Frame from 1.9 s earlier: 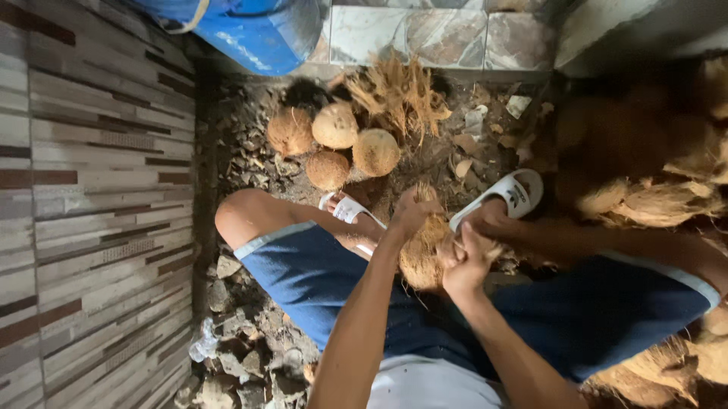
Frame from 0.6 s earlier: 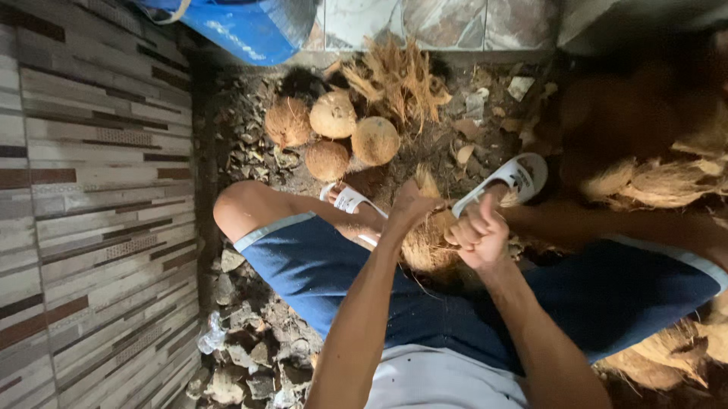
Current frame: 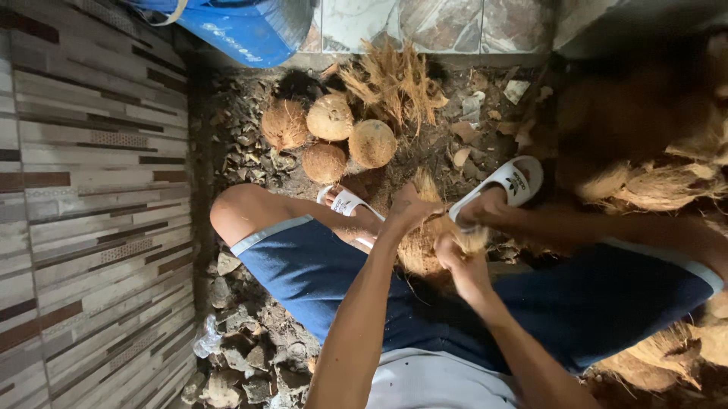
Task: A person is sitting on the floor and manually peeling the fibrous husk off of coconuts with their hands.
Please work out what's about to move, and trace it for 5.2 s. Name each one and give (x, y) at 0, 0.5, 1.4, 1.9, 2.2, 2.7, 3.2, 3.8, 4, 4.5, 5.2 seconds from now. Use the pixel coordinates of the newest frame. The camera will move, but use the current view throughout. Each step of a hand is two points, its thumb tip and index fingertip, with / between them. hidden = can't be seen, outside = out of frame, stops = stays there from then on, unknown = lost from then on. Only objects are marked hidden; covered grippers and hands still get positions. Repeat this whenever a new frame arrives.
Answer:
partly husked coconut with pointed tuft: (425, 244) (433, 243) (434, 246) (437, 248) (438, 251) (436, 258) (439, 264) (442, 272) (441, 244) (438, 253) (446, 258)
small tuft of coconut husk: (469, 240) (462, 278) (487, 207) (455, 160) (441, 146) (448, 85) (438, 96) stops
left hand: (446, 212)/(415, 191) (456, 218)/(440, 189) (464, 210)/(433, 194) (459, 207)/(435, 201) (451, 212)/(421, 190) (368, 220)/(371, 226) (381, 237)/(379, 241) (411, 224)/(397, 214) (460, 197)/(421, 188) (436, 194)/(432, 194) (447, 186)/(451, 189)
right hand: (440, 242)/(442, 248) (426, 283)/(450, 301) (461, 218)/(485, 198) (437, 165)/(443, 172) (432, 142)/(444, 153) (436, 76)/(450, 83) (380, 68)/(417, 84) (438, 82)/(450, 87) (454, 157)/(448, 152) (419, 237)/(444, 207) (465, 218)/(465, 193)

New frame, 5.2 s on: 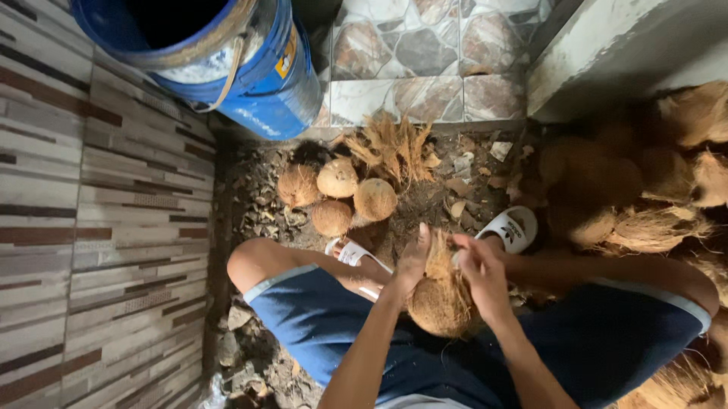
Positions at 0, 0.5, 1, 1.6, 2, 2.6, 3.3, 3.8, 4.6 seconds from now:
left hand: (435, 233)/(443, 238) (440, 231)/(446, 240) (434, 232)/(435, 250) (454, 230)/(457, 244) (444, 239)/(445, 249) (457, 237)/(444, 251) (441, 230)/(446, 257) (442, 235)/(434, 256) (453, 235)/(440, 247)
right hand: (455, 262)/(454, 240) (451, 242)/(442, 253) (445, 246)/(439, 263) (466, 250)/(456, 245) (444, 252)/(435, 263) (455, 272)/(451, 290) (447, 258)/(440, 261) (441, 256)/(438, 279) (452, 264)/(447, 285)

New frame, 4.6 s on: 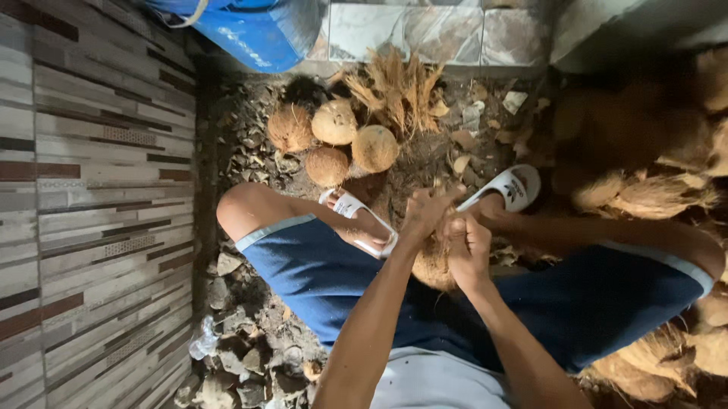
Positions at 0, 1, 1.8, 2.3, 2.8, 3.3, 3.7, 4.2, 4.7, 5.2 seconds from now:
partly husked coconut with pointed tuft: (435, 258) (435, 253) (433, 250) (430, 252) (431, 249) (432, 248) (428, 246) (440, 224) (436, 219) (420, 190)
long strip of coconut husk: hidden hidden (450, 226) (442, 215) (450, 212) (458, 228) (449, 201) (481, 192) (495, 191) (494, 167)
left hand: (463, 190)/(445, 201) (451, 184)/(434, 192) (447, 191)/(436, 207) (455, 187)/(443, 207) (446, 181)/(436, 207) (449, 188)/(433, 195) (443, 182)/(430, 199) (445, 203)/(419, 195) (419, 195)/(393, 206) (438, 176)/(391, 183)
right hand: (462, 221)/(454, 242) (460, 218)/(446, 224) (435, 244)/(436, 260) (441, 220)/(435, 244) (445, 232)/(439, 236) (446, 235)/(449, 257) (446, 217)/(437, 224) (487, 193)/(489, 227) (508, 173)/(499, 215) (484, 154)/(459, 171)

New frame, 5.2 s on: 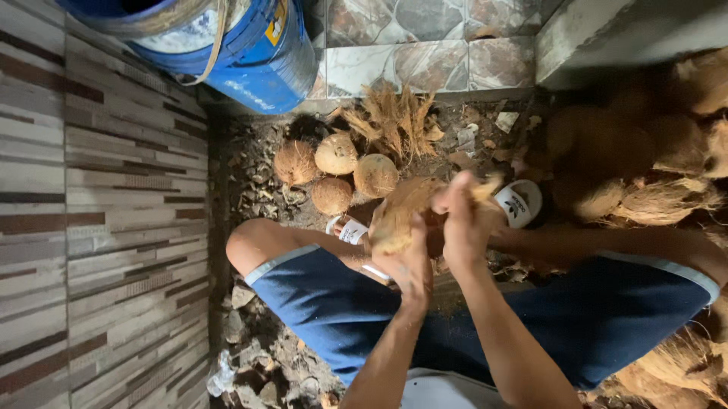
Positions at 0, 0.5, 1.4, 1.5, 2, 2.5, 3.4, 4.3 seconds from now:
partly husked coconut with pointed tuft: (412, 218) (418, 215) (416, 226) (418, 229) (415, 235) (420, 243) (417, 247) (410, 246)
long strip of coconut husk: (478, 193) (502, 187) (503, 193) (510, 193) (515, 200) (527, 213) (545, 196) (537, 185)
left hand: (427, 204)/(387, 213) (400, 211)/(371, 198) (395, 204)/(371, 214) (393, 212)/(363, 231) (386, 226)/(375, 232) (403, 238)/(362, 236) (384, 246)/(365, 239) (365, 240)/(377, 236)
right hand: (466, 182)/(446, 199) (500, 166)/(500, 210) (516, 176)/(496, 216) (483, 186)/(470, 213) (511, 195)/(489, 231) (494, 224)/(453, 229) (512, 209)/(479, 242) (510, 196)/(474, 228)

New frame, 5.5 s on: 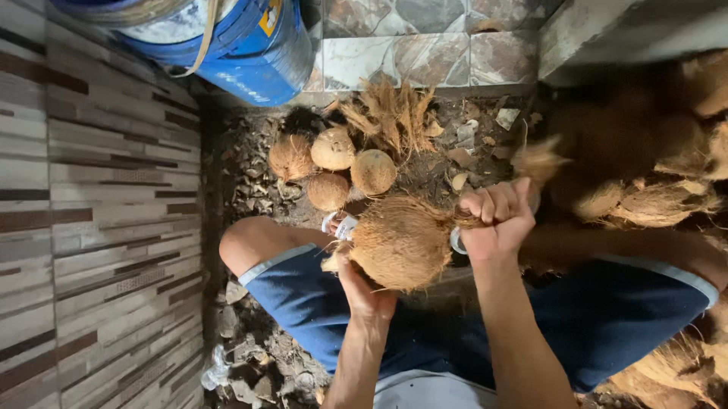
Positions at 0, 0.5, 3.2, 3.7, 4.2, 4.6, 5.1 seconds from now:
partly husked coconut with pointed tuft: (399, 242) (398, 253) (388, 213) (399, 242) (431, 242) (440, 262) (433, 272)
long strip of coconut husk: (532, 170) (545, 148) (415, 91) stops
left hand: (351, 247)/(371, 236) (355, 261)/(363, 242) (365, 216)/(359, 204) (372, 234)/(371, 214) (430, 241)/(405, 228) (436, 248)/(438, 236) (444, 248)/(426, 219)
right hand: (525, 189)/(513, 218) (510, 166)/(498, 192) (413, 140)/(386, 157) (432, 214)/(434, 232) (455, 216)/(424, 221) (458, 222)/(428, 227) (436, 240)/(434, 214)

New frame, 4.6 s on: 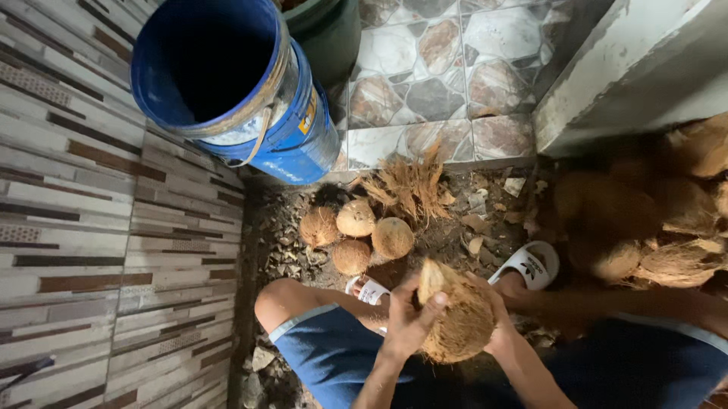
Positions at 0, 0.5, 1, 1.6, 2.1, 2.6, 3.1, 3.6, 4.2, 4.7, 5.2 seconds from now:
partly husked coconut with pointed tuft: (454, 318) (444, 325) (455, 336) (461, 337) (462, 337) (457, 333) (449, 335) (453, 331) (458, 332) (448, 330) (445, 316)
left hand: (445, 302)/(449, 292) (452, 302)/(436, 276) (463, 311)/(449, 290) (473, 313)/(453, 296) (468, 313)/(463, 304) (477, 324)/(461, 300) (454, 322)/(440, 308) (461, 327)/(440, 308) (474, 289)/(466, 296) (453, 277)/(449, 298) (436, 269)/(432, 282)
right hand: (471, 281)/(444, 286) (445, 295)/(443, 272) (459, 287)/(452, 283) (460, 287)/(462, 284) (467, 285)/(470, 285) (467, 275)/(467, 274) (443, 297)/(460, 292) (451, 290)/(450, 285) (492, 289)/(476, 297) (489, 281)/(476, 297) (478, 319)/(465, 340)

